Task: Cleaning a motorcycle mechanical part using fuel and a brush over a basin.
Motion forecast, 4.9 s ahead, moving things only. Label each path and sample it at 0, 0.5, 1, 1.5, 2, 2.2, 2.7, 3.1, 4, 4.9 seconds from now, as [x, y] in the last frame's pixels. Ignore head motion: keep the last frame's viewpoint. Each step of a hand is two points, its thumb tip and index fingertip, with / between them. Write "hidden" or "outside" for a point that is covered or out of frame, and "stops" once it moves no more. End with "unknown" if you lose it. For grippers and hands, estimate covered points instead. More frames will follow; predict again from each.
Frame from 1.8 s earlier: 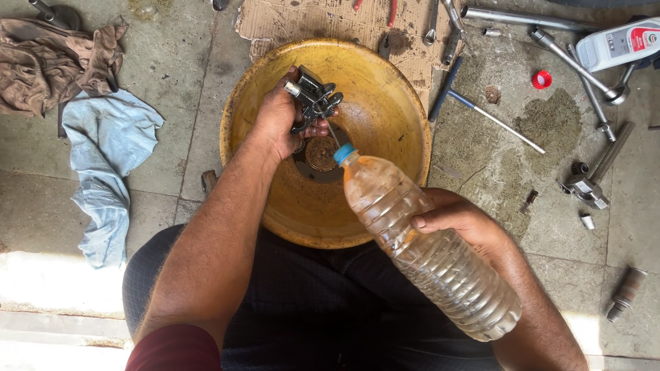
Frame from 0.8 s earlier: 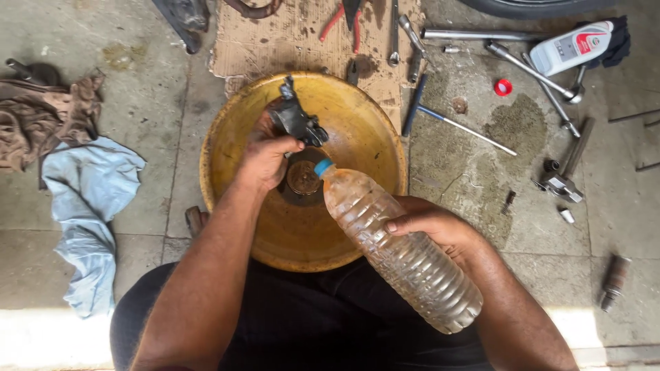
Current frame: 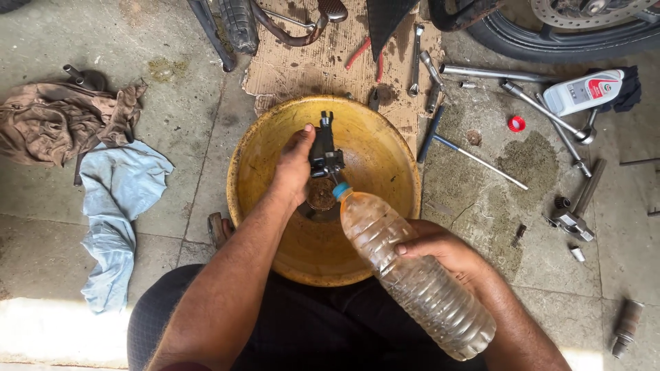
black brake master cylinder: [325, 149] [320, 145] [320, 147] [313, 153] [296, 145] [304, 141] [293, 140] [304, 128] [302, 141] [312, 129]
clear plastic bottle with blue cap: [415, 272] [417, 275] [417, 268] [404, 268] [381, 260] [381, 259] [388, 259] [378, 253] [399, 269] [407, 262]
left hand: [309, 128]/[318, 134] [298, 125]/[308, 122] [313, 124]/[314, 126] [297, 138]/[303, 131] [257, 121]/[303, 124] [291, 126]/[301, 124] [260, 128]/[293, 121] [288, 117]/[307, 115] [270, 132]/[299, 132] [303, 126]/[306, 123]
right hand: [402, 250]/[388, 239] [405, 254]/[389, 241] [406, 242]/[390, 229] [398, 246]/[378, 229] [389, 240]/[365, 221] [385, 241]/[360, 224] [382, 244]/[355, 232] [389, 243]/[363, 235] [395, 252]/[360, 230] [400, 245]/[389, 228]

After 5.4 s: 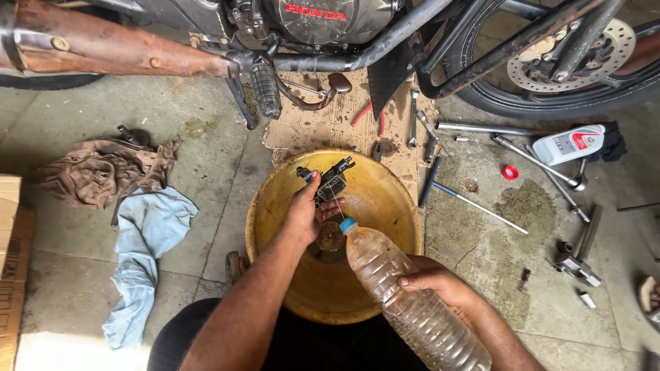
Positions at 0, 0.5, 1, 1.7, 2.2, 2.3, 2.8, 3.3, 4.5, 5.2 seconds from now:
clear plastic bottle with blue cap: [412, 301] [406, 299] [403, 301] [406, 301] [404, 304] [406, 306] [402, 287] [507, 216] [493, 205] [493, 205]
orange-handled toothbrush: hidden hidden hidden hidden hidden [623, 346] [623, 346] [623, 346] [429, 202] [363, 215]
left hand: [315, 173]/[332, 184] [313, 174]/[329, 184] [310, 171]/[331, 180] [312, 172]/[339, 182] [320, 178]/[345, 190] [318, 176]/[344, 187] [316, 174]/[347, 190] [314, 174]/[339, 188] [325, 177]/[339, 188] [342, 186]/[350, 189]
right hand: [403, 279]/[393, 266] [403, 277]/[392, 268] [404, 282]/[390, 271] [405, 282]/[390, 271] [405, 282]/[389, 274] [406, 282]/[393, 279] [407, 283]/[387, 256] [498, 230]/[519, 208] [437, 223]/[444, 214] [383, 232]/[382, 223]

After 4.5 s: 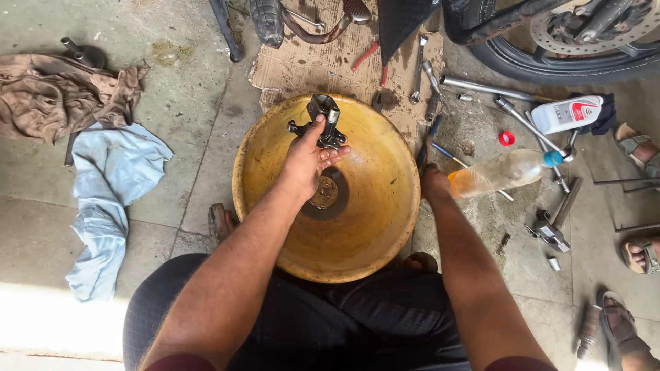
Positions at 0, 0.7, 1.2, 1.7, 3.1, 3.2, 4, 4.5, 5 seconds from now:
black brake master cylinder: [324, 120] [332, 120] [326, 119] [307, 113] [309, 107] [315, 108] [318, 109] [322, 120] [296, 121]
orange-handled toothbrush: [424, 153] [376, 168] [374, 168] [390, 144] [364, 144] [344, 172] [363, 160] [349, 180] [349, 166]
left hand: [320, 117]/[334, 132] [340, 129]/[346, 133] [323, 124]/[342, 130] [331, 125]/[315, 121] [329, 124]/[312, 123] [334, 126]/[311, 119] [326, 124]/[336, 124] [331, 139]/[314, 128] [282, 126]/[301, 125]
right hand: [425, 174]/[432, 165] [384, 185]/[383, 174] [369, 179]/[357, 187] [373, 165]/[378, 160] [361, 163]/[362, 162] [346, 169]/[340, 190] [361, 176]/[356, 179] [348, 195]/[343, 199] [340, 186]/[342, 183]

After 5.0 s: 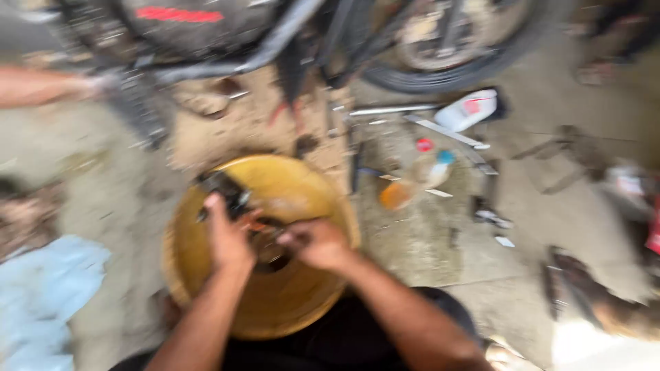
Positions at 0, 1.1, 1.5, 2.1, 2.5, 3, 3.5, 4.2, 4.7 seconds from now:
black brake master cylinder: [225, 193] [229, 185] [243, 182] [245, 185] [237, 179] [239, 182] [235, 181] [231, 181] [238, 180]
orange-handled toothbrush: [268, 230] [291, 221] [274, 228] [277, 239] [277, 228] [275, 235] [286, 208] [280, 218] [283, 212]
left hand: [211, 202]/[233, 195] [226, 184]/[242, 184] [238, 190]/[249, 188] [245, 193]/[237, 192] [244, 193]/[238, 189] [242, 195]/[244, 193] [239, 193]/[242, 190] stops
right hand: [282, 242]/[286, 238] [316, 238]/[310, 228] [294, 239]/[293, 232] [275, 264]/[277, 223] [299, 243]/[289, 223] [282, 255]/[291, 251] [292, 227]/[293, 218] [281, 243]/[285, 233] [301, 223]/[298, 225]

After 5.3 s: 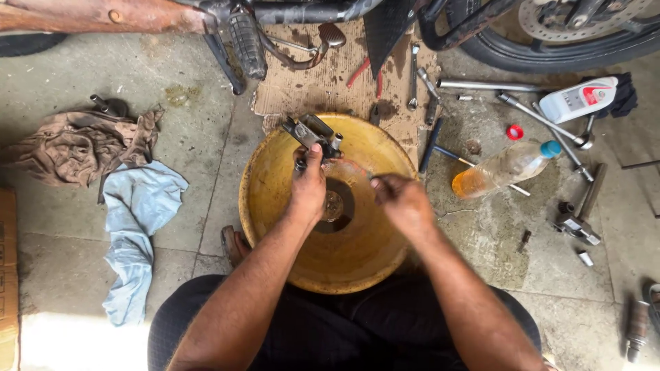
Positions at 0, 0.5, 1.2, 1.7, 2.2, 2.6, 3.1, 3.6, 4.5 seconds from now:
orange-handled toothbrush: [363, 173] [341, 200] [353, 188] [348, 196] [355, 185] [360, 178] [336, 199] [357, 180] [379, 179]
left hand: [315, 149]/[320, 152] [317, 154]/[321, 155] [315, 151]/[317, 151] [315, 153]/[318, 153] [310, 150]/[318, 152] [311, 151]/[315, 150] [308, 150]/[315, 152] [306, 148]/[314, 149] [284, 132]/[313, 136]
right hand: [371, 185]/[373, 182] [350, 218]/[362, 224] [351, 212]/[359, 207] [365, 200]/[363, 201] [354, 207]/[358, 199] [368, 190]/[365, 186] [340, 226]/[356, 225] [367, 192]/[365, 188] [401, 200]/[394, 186]

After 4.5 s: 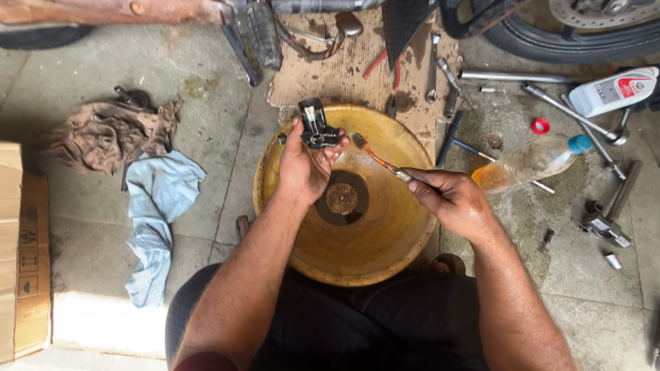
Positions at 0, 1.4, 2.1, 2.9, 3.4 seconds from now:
black brake master cylinder: [316, 125] [324, 131] [313, 125] [317, 123] [345, 141]
orange-handled toothbrush: [390, 167] [372, 174] [378, 170] [389, 158] [416, 147]
left hand: [295, 118]/[324, 123] [309, 131]/[333, 135] [294, 117]/[319, 121] [304, 120]/[319, 121] [340, 157]/[338, 126]
right hand: [412, 189]/[406, 174] [389, 185]/[377, 188] [400, 192]/[397, 179] [408, 179]/[407, 168] [436, 168]/[436, 153]

